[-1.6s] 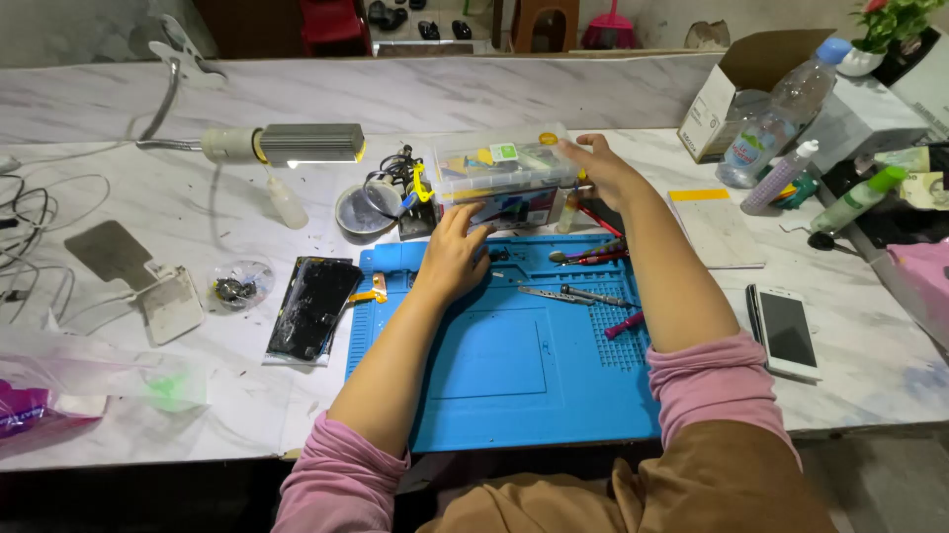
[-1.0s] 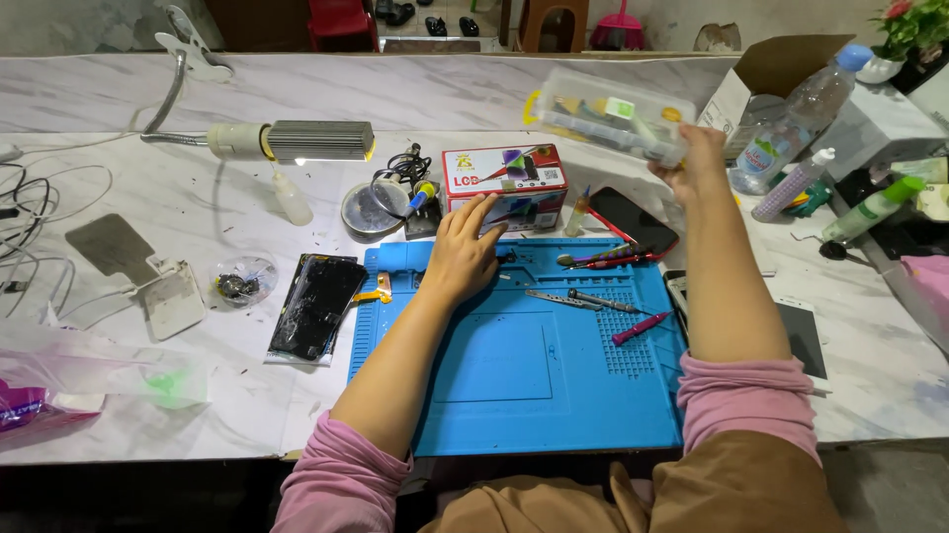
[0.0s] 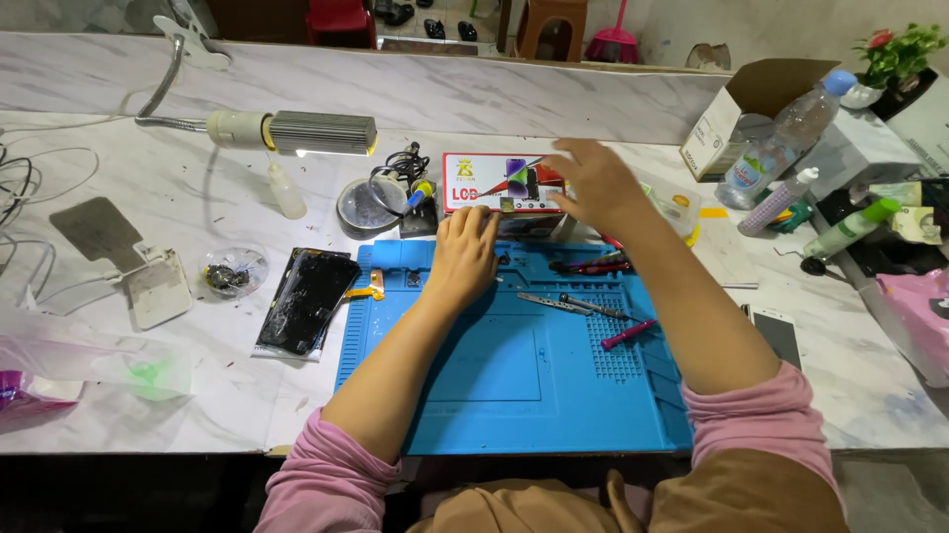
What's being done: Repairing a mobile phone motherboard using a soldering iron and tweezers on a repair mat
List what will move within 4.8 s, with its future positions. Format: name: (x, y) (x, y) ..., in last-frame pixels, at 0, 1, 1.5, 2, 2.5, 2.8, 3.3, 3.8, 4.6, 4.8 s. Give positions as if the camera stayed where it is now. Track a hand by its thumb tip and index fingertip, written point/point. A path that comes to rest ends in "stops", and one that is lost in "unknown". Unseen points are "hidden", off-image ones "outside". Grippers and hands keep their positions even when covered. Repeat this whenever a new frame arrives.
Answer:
left hand: (485, 248)/(498, 215) (482, 250)/(493, 233) (482, 251)/(493, 233) (481, 263)/(496, 235) (482, 265)/(495, 236) (486, 267)/(496, 234) (479, 265)/(497, 239) (473, 272)/(496, 246) (465, 284)/(476, 275) (461, 288)/(476, 269)
right hand: (553, 195)/(549, 163) (518, 198)/(515, 164) (510, 165)/(513, 169) (513, 223)/(515, 210) (511, 193)/(520, 188) (517, 188)/(526, 185) (516, 193)/(524, 189) (507, 224)/(507, 218) (494, 211)/(512, 191) (507, 225)/(512, 212)

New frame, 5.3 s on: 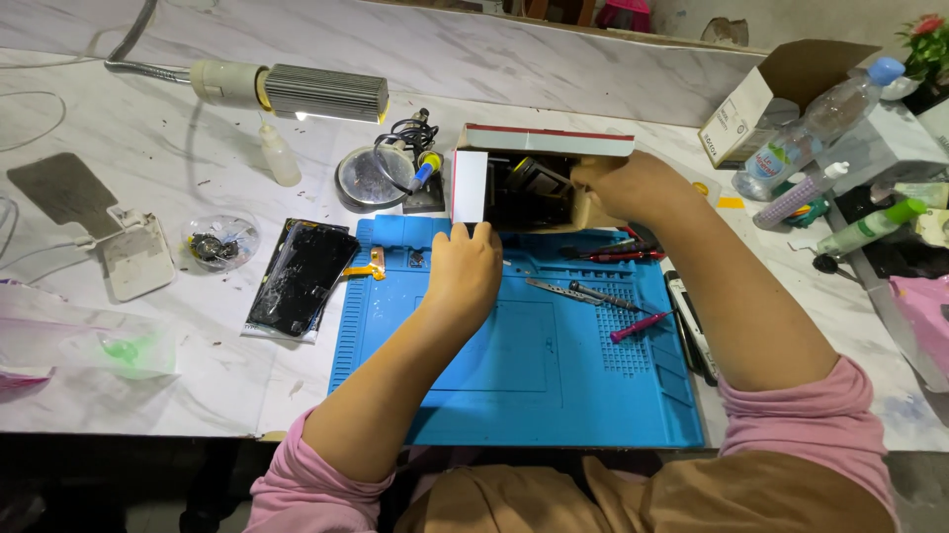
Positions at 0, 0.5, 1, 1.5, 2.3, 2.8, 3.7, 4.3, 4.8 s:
red and white LCD cardboard box: (534, 184) (534, 190) (530, 191) (533, 196) (531, 195) (532, 193) (531, 193) (526, 165) (524, 161)
teal circuit board with silver shields: hidden hidden hidden hidden hidden hidden hidden (511, 144) (547, 189)
left hand: (475, 263)/(486, 240) (472, 265)/(486, 247) (461, 258)/(473, 239) (454, 263)/(469, 255) (450, 265)/(467, 250) (458, 257)/(471, 244) (460, 255)/(474, 246) (461, 237)/(474, 218) (458, 237)/(475, 216)
right hand: (593, 198)/(586, 187) (540, 194)/(544, 173) (538, 207)/(530, 188) (525, 230)/(498, 225) (519, 215)/(521, 188) (525, 209)/(521, 197) (532, 191)/(517, 184) (526, 190)/(536, 187) (541, 167)/(544, 165)

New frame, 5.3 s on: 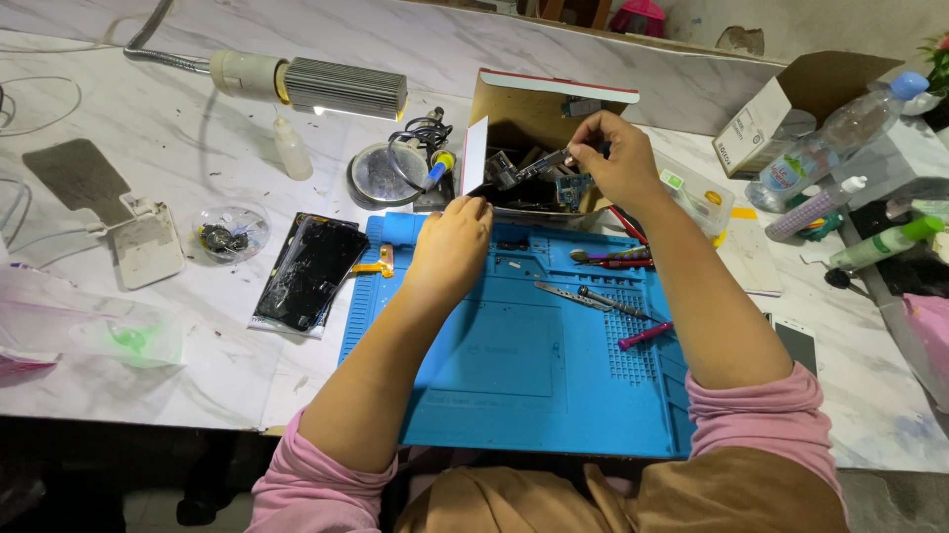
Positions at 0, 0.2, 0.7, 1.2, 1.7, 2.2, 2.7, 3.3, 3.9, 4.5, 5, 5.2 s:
red and white LCD cardboard box: (541, 155) (542, 155) (543, 156) (544, 158) (543, 163) (545, 165) (546, 189) (544, 190) (544, 188) (545, 170) (544, 172) (544, 162)
dark blue L-shaped phone motherboard: (522, 169) (519, 170) (520, 174) (520, 170) (531, 179) (534, 192) hidden hidden hidden hidden hidden hidden
teal circuit board with silver shields: (572, 188) (570, 191) (569, 190) (569, 193) (568, 208) (576, 217) (595, 260) (564, 288) stops
left hand: (461, 242)/(487, 211) (461, 241)/(488, 211) (466, 237)/(490, 209) (469, 238)/(489, 211) (477, 246)/(489, 211) (483, 257)/(485, 226) (477, 257)/(481, 246) (471, 255)/(477, 254) (468, 259)/(470, 254) (476, 257)/(473, 238) stops
right hand: (572, 147)/(575, 142) (572, 145)/(575, 141) (571, 149)/(574, 143) (567, 157)/(573, 148) (558, 176)/(566, 171) (572, 187)/(574, 182) (564, 225)/(544, 225) (536, 209)/(531, 205) (536, 206)/(536, 201) (535, 200)/(533, 205) (516, 198)/(514, 199) (519, 186)/(517, 178)

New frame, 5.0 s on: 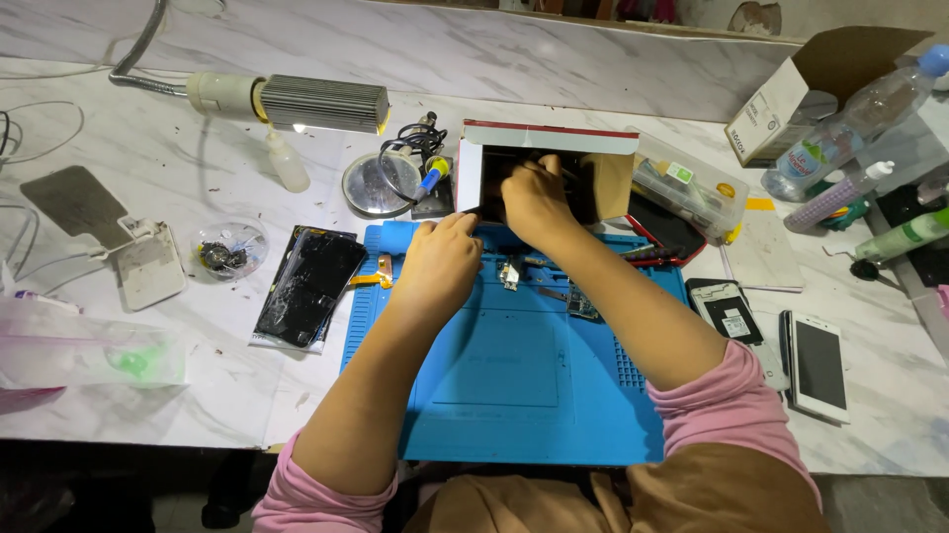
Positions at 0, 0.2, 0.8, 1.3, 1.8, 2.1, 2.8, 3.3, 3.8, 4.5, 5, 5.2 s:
red and white LCD cardboard box: (544, 176) (543, 166) (543, 171) (544, 180) (545, 194) (544, 200) (542, 195) (545, 180) (543, 167) (545, 169) (536, 165) (536, 164)
dark blue L-shaped phone motherboard: hidden hidden hidden hidden hidden hidden hidden hidden (551, 189) (548, 215) (536, 322) (534, 354)
left hand: (476, 268)/(471, 251) (476, 264)/(472, 246) (477, 267)/(475, 250) (480, 275)/(474, 255) (493, 289)/(486, 252) (490, 292)/(483, 260) (490, 289)/(481, 267) (491, 280)/(480, 257) (490, 272)/(479, 252) (489, 275)/(479, 251) stops
right hand: (517, 204)/(515, 205) (519, 192)/(517, 184) (543, 166)/(545, 174) (534, 212)/(531, 210) (553, 219)/(545, 187) (550, 209)/(555, 189) (559, 179)/(552, 169) (561, 210)/(568, 217) (566, 187)/(566, 190) (613, 195)/(608, 200) (596, 312)/(591, 315) (593, 365)/(584, 361)

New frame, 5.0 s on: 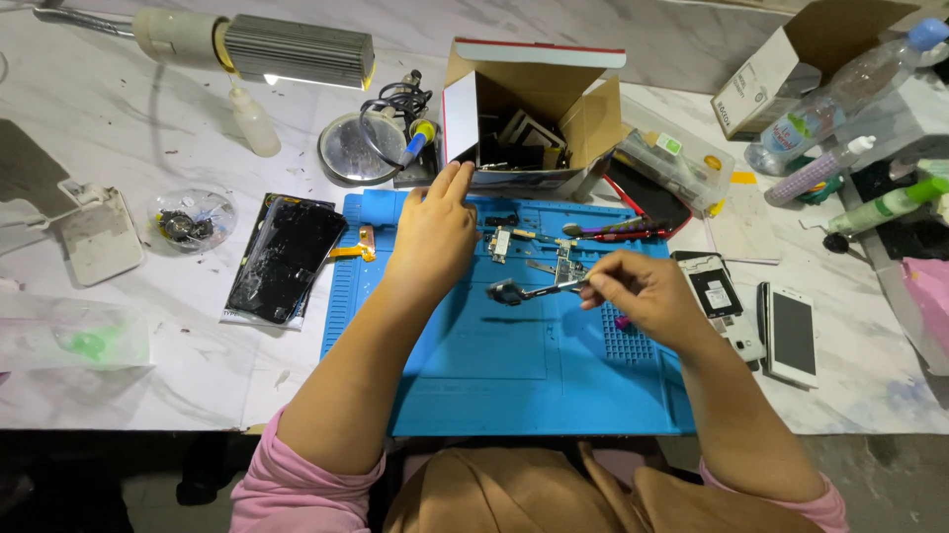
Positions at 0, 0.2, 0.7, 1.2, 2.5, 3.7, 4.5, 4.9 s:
clear plastic organizer case with yellow latches: (670, 157) (670, 157) (670, 157) (670, 157) (670, 157) (670, 157) (698, 166) (671, 156)
red and white LCD cardboard box: (528, 126) (525, 127) (529, 130) (518, 130) (527, 121) (512, 141) (539, 140) (549, 170)
dark blue L-shaped phone motherboard: (526, 292) (523, 325) stops
teal circuit board with silver shields: (559, 262) (559, 262) (562, 263) (595, 265) hidden hidden hidden hidden
left hand: (473, 239)/(465, 212) (473, 237)/(465, 211) (474, 237)/(463, 215) (476, 239)/(465, 216) (481, 239)/(470, 212) (460, 209)/(464, 184) (462, 201)/(474, 146) (463, 198)/(481, 150)
right hand: (590, 280)/(584, 284) (584, 334)/(575, 330) (593, 281)/(593, 256) (605, 262)/(603, 254) (533, 150)/(525, 157) (545, 106)/(537, 93) (601, 133)/(594, 115) (571, 192)/(589, 157)

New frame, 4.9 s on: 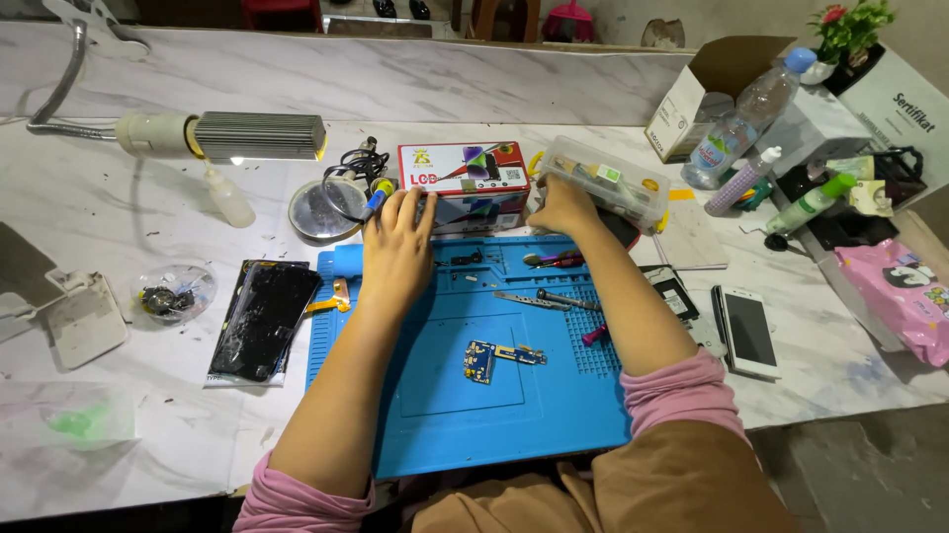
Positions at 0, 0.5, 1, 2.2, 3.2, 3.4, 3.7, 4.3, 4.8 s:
clear plastic organizer case with yellow latches: (602, 182) (604, 184) (589, 176) (585, 169) (467, 163) stops
left hand: (422, 241)/(432, 197) (421, 224)/(430, 210) (417, 216)/(427, 217) (425, 225)/(424, 222) (436, 231)/(429, 233) (441, 241)/(432, 241) (466, 311)/(469, 305) (469, 362)/(467, 341) (516, 343)/(487, 322)
right hand: (525, 225)/(538, 192) (538, 225)/(552, 222) (594, 216)/(607, 151) (589, 198)/(605, 147) (503, 214)/(472, 127) (508, 227)/(487, 147) (537, 310)/(530, 303) (511, 369)/(525, 351) (520, 369)/(523, 344)

